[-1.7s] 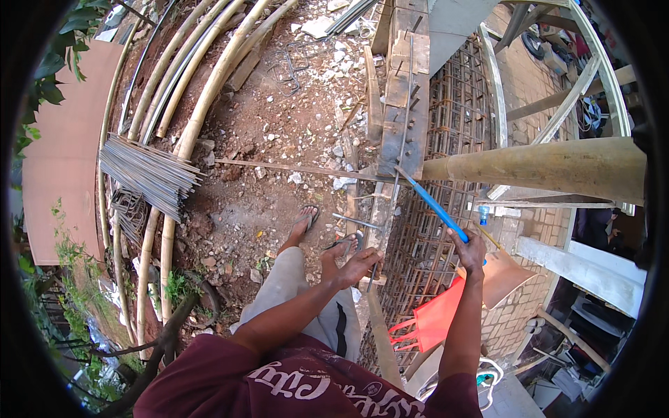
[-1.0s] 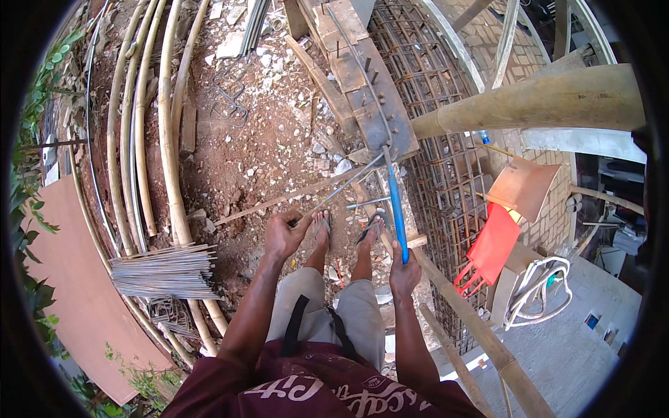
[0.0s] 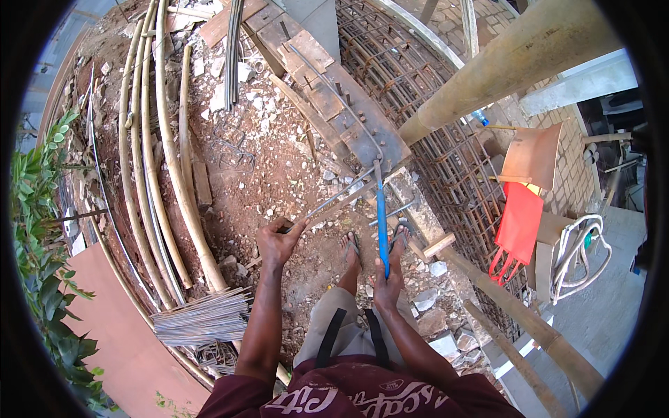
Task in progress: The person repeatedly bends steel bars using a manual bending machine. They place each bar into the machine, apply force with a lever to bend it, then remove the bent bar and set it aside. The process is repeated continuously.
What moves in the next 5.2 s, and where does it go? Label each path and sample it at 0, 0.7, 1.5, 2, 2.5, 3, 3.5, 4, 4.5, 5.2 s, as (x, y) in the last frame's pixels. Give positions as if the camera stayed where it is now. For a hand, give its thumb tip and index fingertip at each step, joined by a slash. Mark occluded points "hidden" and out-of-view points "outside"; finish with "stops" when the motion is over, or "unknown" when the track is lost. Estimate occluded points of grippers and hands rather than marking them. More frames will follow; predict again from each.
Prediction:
blue-handled bending lever: (382, 219) (419, 228) (426, 175) (416, 173) (445, 169) (439, 165) (418, 213) (399, 216) (385, 235) (383, 238)
steel bar: (380, 154) (403, 171) (380, 143) (369, 132) stops
left hand: (304, 223)/(294, 231) (312, 244)/(298, 245) (301, 177)/(286, 189) (298, 163)/(283, 172) (296, 165)/(280, 178) (295, 163)/(276, 173) (361, 231)/(359, 242) (338, 230)/(327, 225) (325, 217)/(315, 206) (330, 186)/(325, 141)
right hand: (382, 260)/(380, 269) (411, 264)/(413, 272) (423, 215)/(427, 220) (425, 215)/(432, 212) (476, 182)/(487, 184) (468, 175)/(487, 176) (430, 227)/(443, 243) (409, 257)/(415, 268) (375, 281)/(377, 289) (362, 276)/(364, 293)

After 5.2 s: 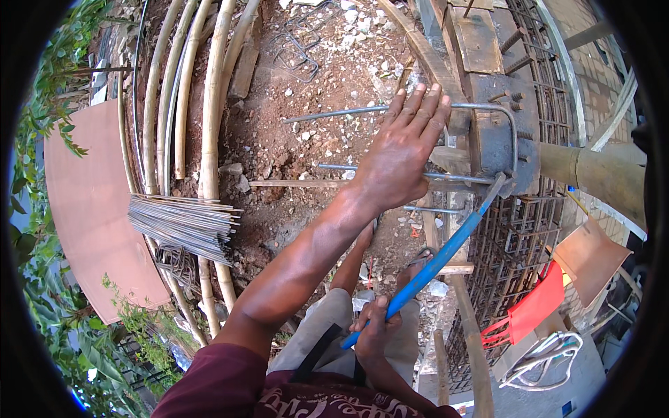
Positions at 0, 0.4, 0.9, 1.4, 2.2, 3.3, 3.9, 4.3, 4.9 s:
blue-handled bending lever: (434, 263) (432, 256) (516, 299) (501, 319) (551, 204) (495, 248) (473, 251) (420, 229) (471, 261)
steel bar: (512, 125) (506, 123) (485, 41) (460, 30) (453, 22) (463, 21) (459, 17) (461, 15) (475, 12)
left hand: (412, 160)/(448, 97) (417, 161)/(441, 105) (448, 133)/(458, 147) (435, 33)/(436, 55) (442, 9)/(426, 32) (442, 11)/(428, 25) (437, 7)/(430, 21) (439, 7)/(426, 22) (450, 2)/(464, 17)
right hand: (382, 296)/(370, 314) (385, 290)/(379, 311) (457, 353)/(457, 357) (456, 358)/(452, 365) (578, 230)/(589, 233) (485, 294)/(486, 306) (453, 304)/(452, 314) (379, 270)/(379, 288) (438, 307)/(439, 314)

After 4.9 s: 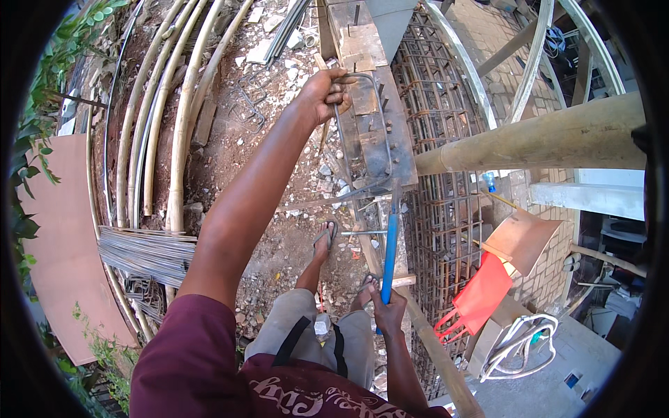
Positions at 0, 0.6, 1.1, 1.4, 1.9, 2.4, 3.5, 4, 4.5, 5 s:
blue-handled bending lever: (390, 251) (417, 257) (436, 223) (443, 201) (437, 211) (401, 240) (336, 236) (411, 269) (402, 278) (410, 238)
steel bar: (360, 75) (287, 171) (285, 164) (286, 159) (311, 135) (317, 135) (313, 141) (353, 120) (359, 79) (366, 89)
left hand: (344, 72)/(352, 81) (280, 180)/(289, 186) (279, 174)/(288, 178) (281, 172)/(289, 177) (307, 129)/(298, 144) (308, 131)/(300, 143) (305, 134)/(297, 151) (348, 126)/(327, 137) (349, 92)/(340, 91) (353, 86)/(349, 100)
right hand: (371, 290)/(374, 298) (394, 294)/(394, 306) (458, 252)/(462, 257) (472, 222)/(480, 226) (462, 235)/(473, 235) (400, 273)/(404, 288) (301, 258)/(306, 276) (389, 310)/(393, 323) (372, 308)/(372, 321) (409, 287)/(412, 301)

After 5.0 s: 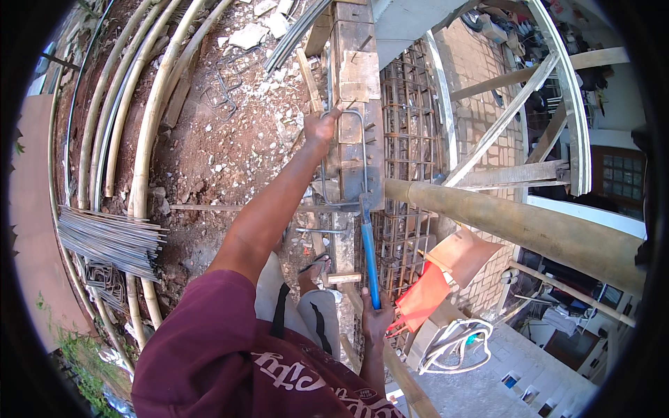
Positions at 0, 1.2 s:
blue-handled bending lever: (369, 251) (398, 230)
right hand: (366, 293)/(368, 304) (416, 248)/(428, 259)

